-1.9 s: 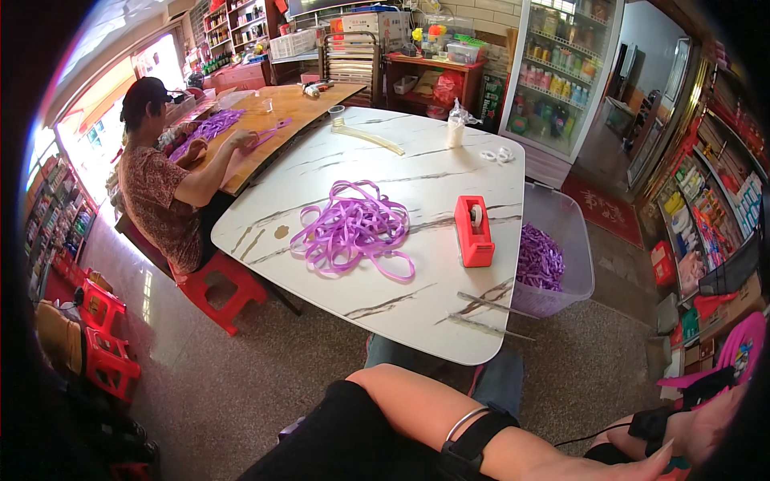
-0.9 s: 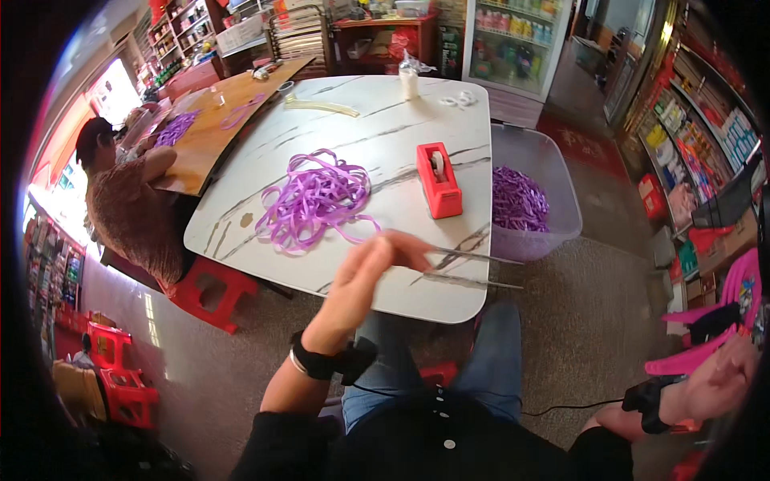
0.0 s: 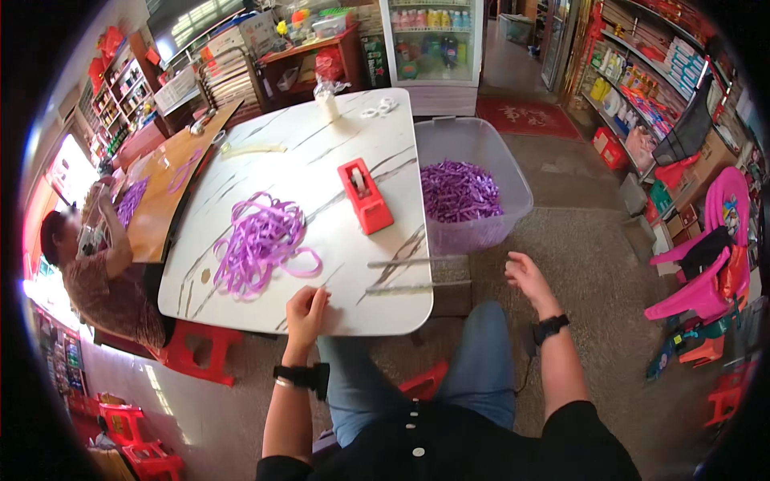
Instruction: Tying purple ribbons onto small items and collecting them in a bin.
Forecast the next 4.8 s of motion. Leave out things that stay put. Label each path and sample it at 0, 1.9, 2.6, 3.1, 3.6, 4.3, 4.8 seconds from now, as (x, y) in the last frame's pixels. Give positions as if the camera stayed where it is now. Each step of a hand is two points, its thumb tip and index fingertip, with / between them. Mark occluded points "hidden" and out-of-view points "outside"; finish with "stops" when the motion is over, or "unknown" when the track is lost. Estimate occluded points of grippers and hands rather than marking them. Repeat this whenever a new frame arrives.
red plastic stool: (425, 381) (425, 381) (425, 381) (425, 381) (425, 381) (427, 383) (441, 408)
left hand: (322, 292)/(325, 298) (335, 286)/(337, 287) (336, 286)/(337, 288) (333, 285)/(336, 286) (336, 288)/(336, 289) (336, 296)/(340, 299) (338, 318)/(336, 317)
right hand: (509, 265)/(509, 255) (484, 354)/(494, 333) unknown

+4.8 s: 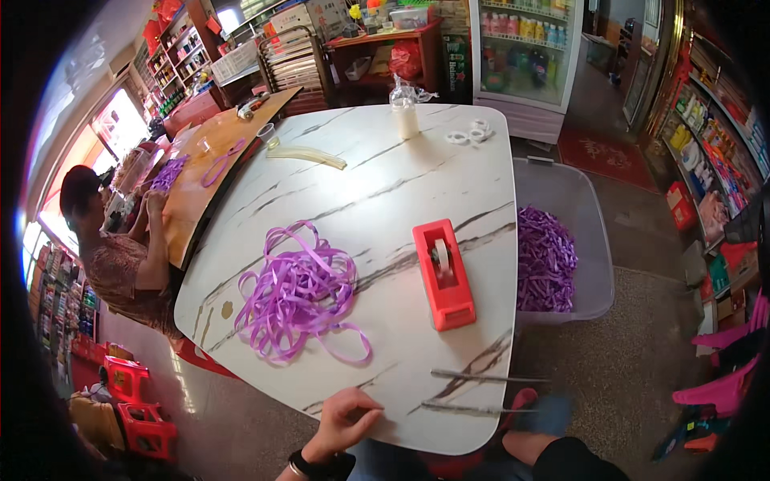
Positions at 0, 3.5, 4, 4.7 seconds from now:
purple ribbon loop: (348, 344) (356, 342) (379, 388) (459, 471)
red plastic stool: (455, 464) (438, 444) stops
left hand: (378, 412)/(376, 411) (355, 354)/(345, 344) (427, 444)/(422, 437) (437, 468)/(465, 453)
right hand: (460, 443)/(457, 433) outside/(631, 433) (437, 420)/(432, 395) outside/(450, 467)

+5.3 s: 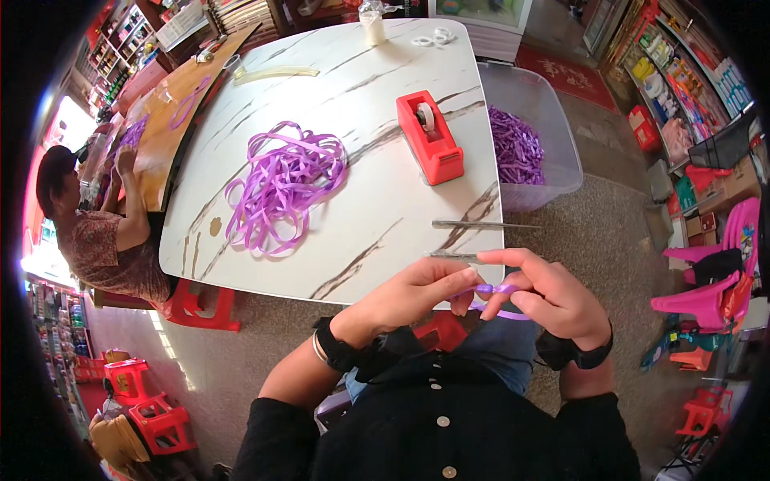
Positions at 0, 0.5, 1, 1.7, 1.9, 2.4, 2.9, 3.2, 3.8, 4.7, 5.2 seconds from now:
purple ribbon loop: (494, 292) (490, 296) (482, 277) (535, 200) (522, 215) (524, 228) (524, 265) (540, 324) (568, 329) (562, 298) (536, 242)
left hand: (471, 270)/(480, 299) (480, 281)/(488, 291) (486, 264)/(482, 269) (365, 173)/(369, 210) (347, 186)/(352, 217) (362, 207)/(359, 233) (388, 247)/(387, 263) (506, 321)/(522, 309) (559, 322)/(574, 318) (557, 296)/(555, 301) (512, 221)/(509, 215)
right hand: (520, 297)/(487, 254) (515, 303)/(490, 270) (527, 265)/(510, 255) (677, 212)/(658, 241) (680, 226)/(664, 253) (670, 224)/(659, 255) (621, 270)/(607, 288) (590, 315)/(578, 324) (600, 331)/(588, 337) (576, 300)/(567, 308) (549, 240)/(542, 241)

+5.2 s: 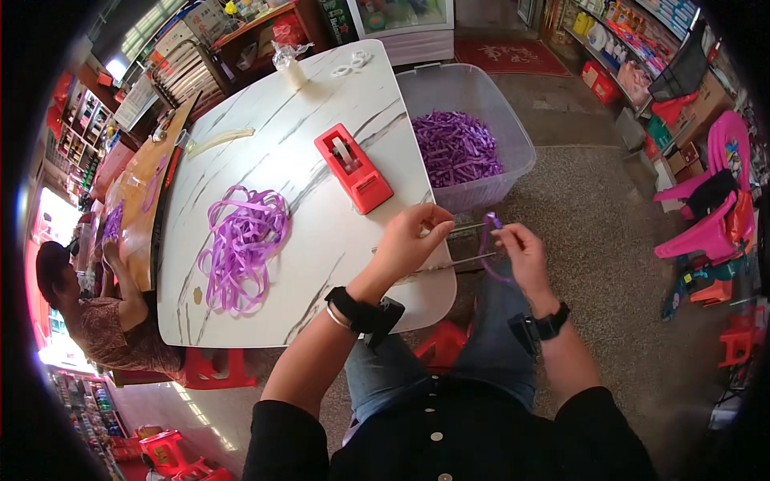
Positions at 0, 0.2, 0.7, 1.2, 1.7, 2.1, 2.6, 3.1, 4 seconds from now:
purple ribbon loop: (490, 238) (468, 236) (457, 243) (460, 257) (476, 306) (480, 318) (488, 323) (490, 212) (463, 251)
right hand: (502, 232)/(496, 235) (478, 239)/(472, 241) (464, 247)/(458, 251) (470, 279)/(462, 280) (492, 381)/(488, 378) (495, 408)/(491, 404) (503, 419)/(499, 412) (526, 177)/(496, 171) (463, 266)/(461, 273)

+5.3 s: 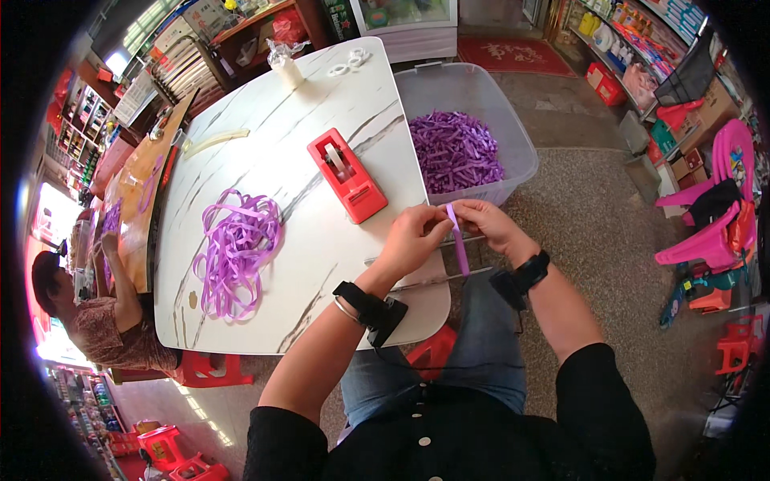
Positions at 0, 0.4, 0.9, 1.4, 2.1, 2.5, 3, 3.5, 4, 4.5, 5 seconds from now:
purple ribbon loop: (460, 243) (462, 260) (461, 256) (473, 251) (462, 253) (464, 257) (464, 257) (461, 260) stops
left hand: (450, 225)/(445, 225) (456, 241)/(452, 235) (453, 238)/(448, 235) (471, 235)/(462, 230) (454, 219)/(451, 221) (451, 283)/(466, 292) (433, 270)/(477, 286) (432, 275)/(472, 280) (443, 278)/(474, 279) (444, 277)/(472, 280) (444, 279)/(464, 288)
right hand: (455, 206)/(442, 211) (469, 275)/(463, 275) (467, 271)/(465, 273) (479, 265)/(482, 263) (471, 272)/(469, 272) (470, 277)/(467, 278) (472, 276)/(469, 278) (497, 268)/(494, 278) (354, 174)/(364, 177) (356, 176)/(363, 181) (374, 206)/(382, 209)

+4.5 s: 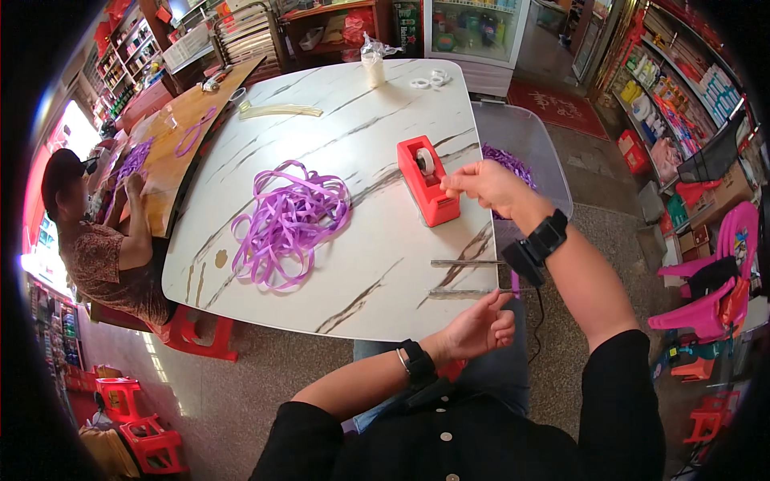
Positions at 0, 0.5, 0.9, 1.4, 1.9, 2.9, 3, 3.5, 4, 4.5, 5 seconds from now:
right hand: (446, 183)/(447, 190) (446, 215)/(449, 220) (467, 217)/(472, 219) (517, 275)/(523, 277) (511, 278)/(519, 269) (498, 280)/(487, 281) (497, 281)/(484, 281) (502, 276)/(494, 279) (503, 278)/(497, 279) (524, 267)/(514, 279) (519, 273)/(513, 280)

